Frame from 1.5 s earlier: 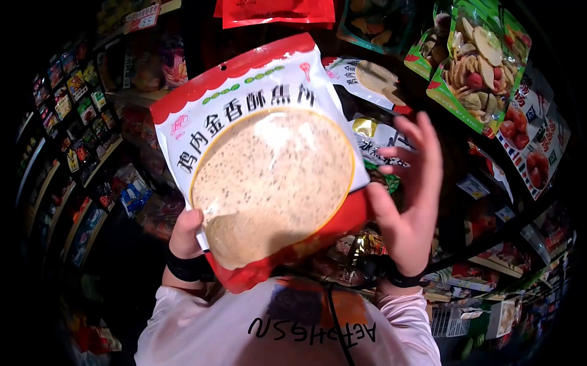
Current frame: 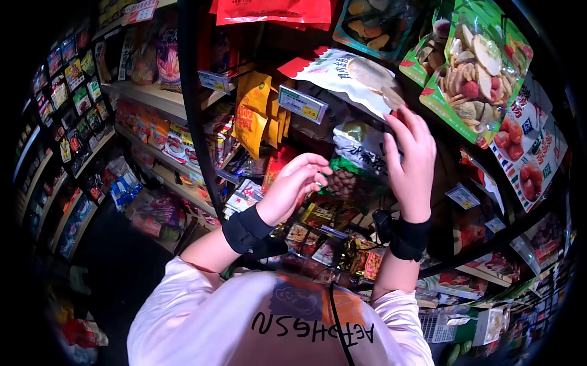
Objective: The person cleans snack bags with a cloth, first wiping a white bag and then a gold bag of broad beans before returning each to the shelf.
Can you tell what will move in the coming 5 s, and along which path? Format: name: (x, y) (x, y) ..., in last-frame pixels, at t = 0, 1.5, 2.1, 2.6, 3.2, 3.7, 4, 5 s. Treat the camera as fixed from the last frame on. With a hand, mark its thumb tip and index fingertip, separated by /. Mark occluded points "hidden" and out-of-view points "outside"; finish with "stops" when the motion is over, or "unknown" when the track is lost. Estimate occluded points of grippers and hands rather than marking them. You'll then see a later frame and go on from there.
white and red cracker bag: (349, 81) (369, 88) stops
white and red cracker bag: hidden (301, 135) (297, 139) (283, 166) (233, 202) (222, 90) (229, 58) (241, 59)
left hand: (315, 169)/(324, 162) (257, 156)/(265, 147) (269, 143)/(273, 141) (239, 180)/(259, 159) (214, 250)/(224, 214) (181, 110)/(216, 90) (216, 57)/(243, 51) (255, 58)/(275, 64)
right hand: (391, 136)/(393, 118) (303, 134)/(305, 134) (303, 146)/(312, 141) (326, 190)/(335, 170) (287, 242)/(290, 199) (229, 186)/(202, 140) (258, 90)/(249, 59) (276, 73)/(285, 55)

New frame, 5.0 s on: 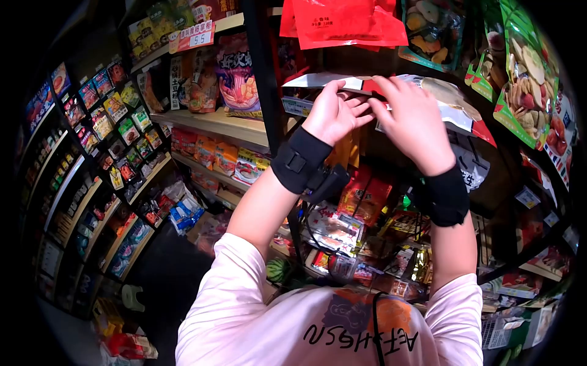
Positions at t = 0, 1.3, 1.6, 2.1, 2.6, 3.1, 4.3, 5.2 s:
white and red cracker bag: (335, 84) hidden hidden hidden hidden hidden hidden (365, 91)
white and gold sunflower seed bag: hidden (332, 225) (332, 225) (331, 228) (383, 268) (383, 292) (484, 278) (450, 303)
green and white striped cloth: hidden hidden hidden hidden (495, 283) hidden (473, 310) (497, 268)
left hand: (344, 82)/(362, 87) (328, 231)/(332, 235) (334, 229)/(333, 232) (312, 231)/(316, 229) (364, 262)/(368, 256) (355, 294)/(365, 289) (469, 280)/(476, 266) (460, 300)/(462, 291)
right hand: (380, 100)/(384, 82) (387, 265)/(380, 260) (400, 283)/(395, 277) (411, 310)/(406, 306) (496, 292)/(499, 285) (490, 267)/(497, 264) (470, 322)/(474, 312) (488, 293)/(500, 276)

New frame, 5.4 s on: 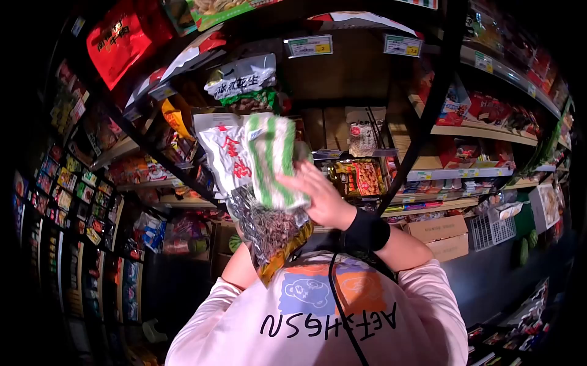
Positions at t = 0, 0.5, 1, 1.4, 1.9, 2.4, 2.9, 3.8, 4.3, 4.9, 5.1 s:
white and gold sunflower seed bag: (252, 192) (281, 159) (356, 169) (369, 139) (394, 113) (404, 112) (402, 108) (368, 68) (367, 64) stops
green and white striped cloth: (273, 160) (357, 204) (401, 195) (411, 163) (421, 145) (423, 147) (429, 140) (389, 138) (392, 170) (339, 193) (321, 195)
left hand: (272, 190)/(286, 178) (286, 156)/(299, 159) (323, 161)/(331, 155) (341, 172)/(327, 144) (346, 138)/(339, 114) (348, 132)/(343, 110) (349, 125)/(343, 102) (343, 74)/(344, 64) (347, 90)/(347, 82) (229, 202)/(234, 202) (235, 191)/(239, 193)
right hand: (294, 198)/(277, 175) (372, 209)/(364, 196) (387, 201)/(386, 188) (399, 169)/(401, 156) (409, 146)/(408, 137) (411, 146)/(412, 137) (418, 141)/(415, 134) (409, 134)/(400, 129) (416, 171)/(407, 164) (358, 206)/(356, 191) (339, 191)/(336, 187)

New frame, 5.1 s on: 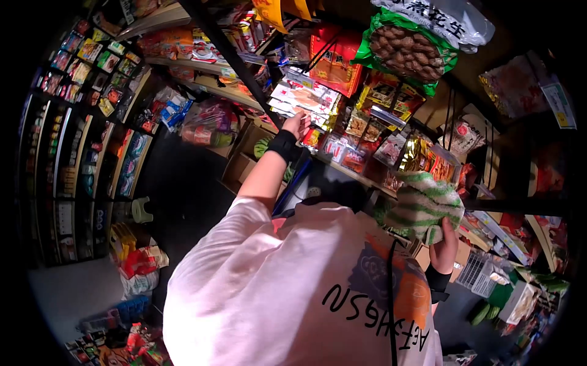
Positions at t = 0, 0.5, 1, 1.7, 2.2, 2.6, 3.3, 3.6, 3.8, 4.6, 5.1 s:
white and gold sunflower seed bag: (306, 99) (308, 99) (293, 116) (300, 174) (323, 150) (415, 153) (484, 195) (489, 198) (493, 195) (526, 182) (539, 192)
green and white striped cloth: (424, 207) (420, 210) (402, 183) (296, 149) (381, 240) (467, 227) (460, 282) (465, 284) (470, 281) (486, 248) (486, 243)
left hand: (301, 111)/(305, 115) (307, 94)/(309, 96) (275, 115)/(282, 113) (257, 188)/(269, 170) (267, 204)/(286, 172) (369, 225)/(378, 182) (480, 228)/(483, 204) (485, 227)/(486, 203) (492, 224)/(492, 210) (504, 198)/(506, 180) (508, 202)/(506, 187)
right hand: (446, 222)/(442, 210) (438, 229)/(438, 219) (416, 203)/(421, 188) (330, 179)/(317, 157) (387, 256)/(376, 246) (477, 239)/(473, 218) (481, 265)/(487, 242) (486, 268)/(492, 244) (491, 262)/(498, 239) (510, 232)/(517, 219) (510, 237)/(519, 226)

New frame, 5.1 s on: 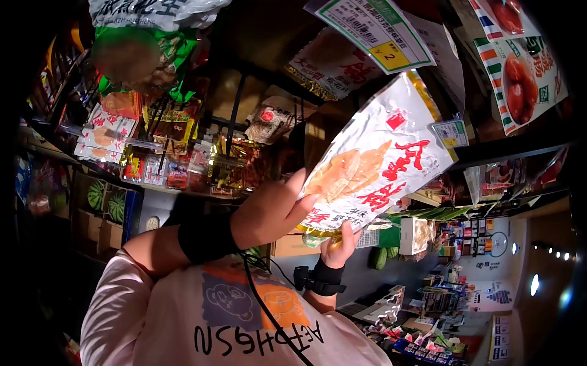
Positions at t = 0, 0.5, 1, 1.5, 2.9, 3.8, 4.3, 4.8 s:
white and gold sunflower seed bag: (376, 160) (376, 153) (409, 183) (394, 158) (353, 61) stops
green and white striped cloth: (315, 240) (315, 235) (304, 201) (307, 197) (305, 167) (99, 140) (103, 128) (98, 128)
left hand: (313, 199)/(308, 178) (318, 186)/(309, 170) (341, 290)/(360, 232) (333, 265)/(352, 222) unknown
right hand: (346, 224)/(358, 204) (350, 215)/(359, 195) (348, 207)/(342, 191) (352, 197)/(348, 180) (340, 159)/(330, 145) (102, 145)/(104, 133) (98, 150)/(100, 128) (107, 149)/(99, 136)

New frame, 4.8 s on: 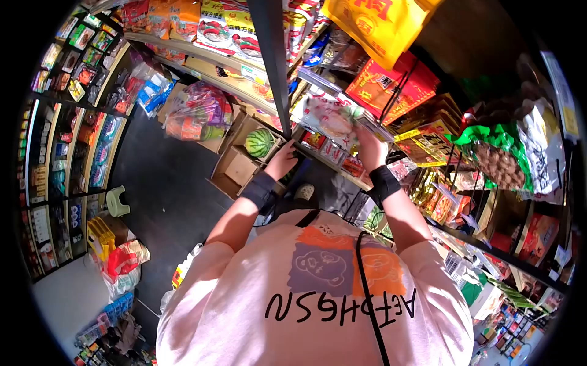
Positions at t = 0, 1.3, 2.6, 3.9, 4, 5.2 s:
white and gold sunflower seed bag: (328, 117) (490, 260) (490, 262) (498, 256) (496, 254) (523, 262)
green and white striped cloth: (356, 117) (472, 306) (495, 305) (486, 300) (479, 302) hidden
left hand: (296, 159)/(294, 142) (495, 299)/(498, 288) (498, 298)/(502, 286) (505, 294)/(506, 276) (507, 295)/(507, 278) (546, 289)/(553, 282)
right hand: (362, 143)/(356, 126) (453, 315)/(455, 311) (491, 309)/(497, 294) (495, 303)/(498, 289) (490, 300)/(491, 286) (512, 293)/(517, 282)

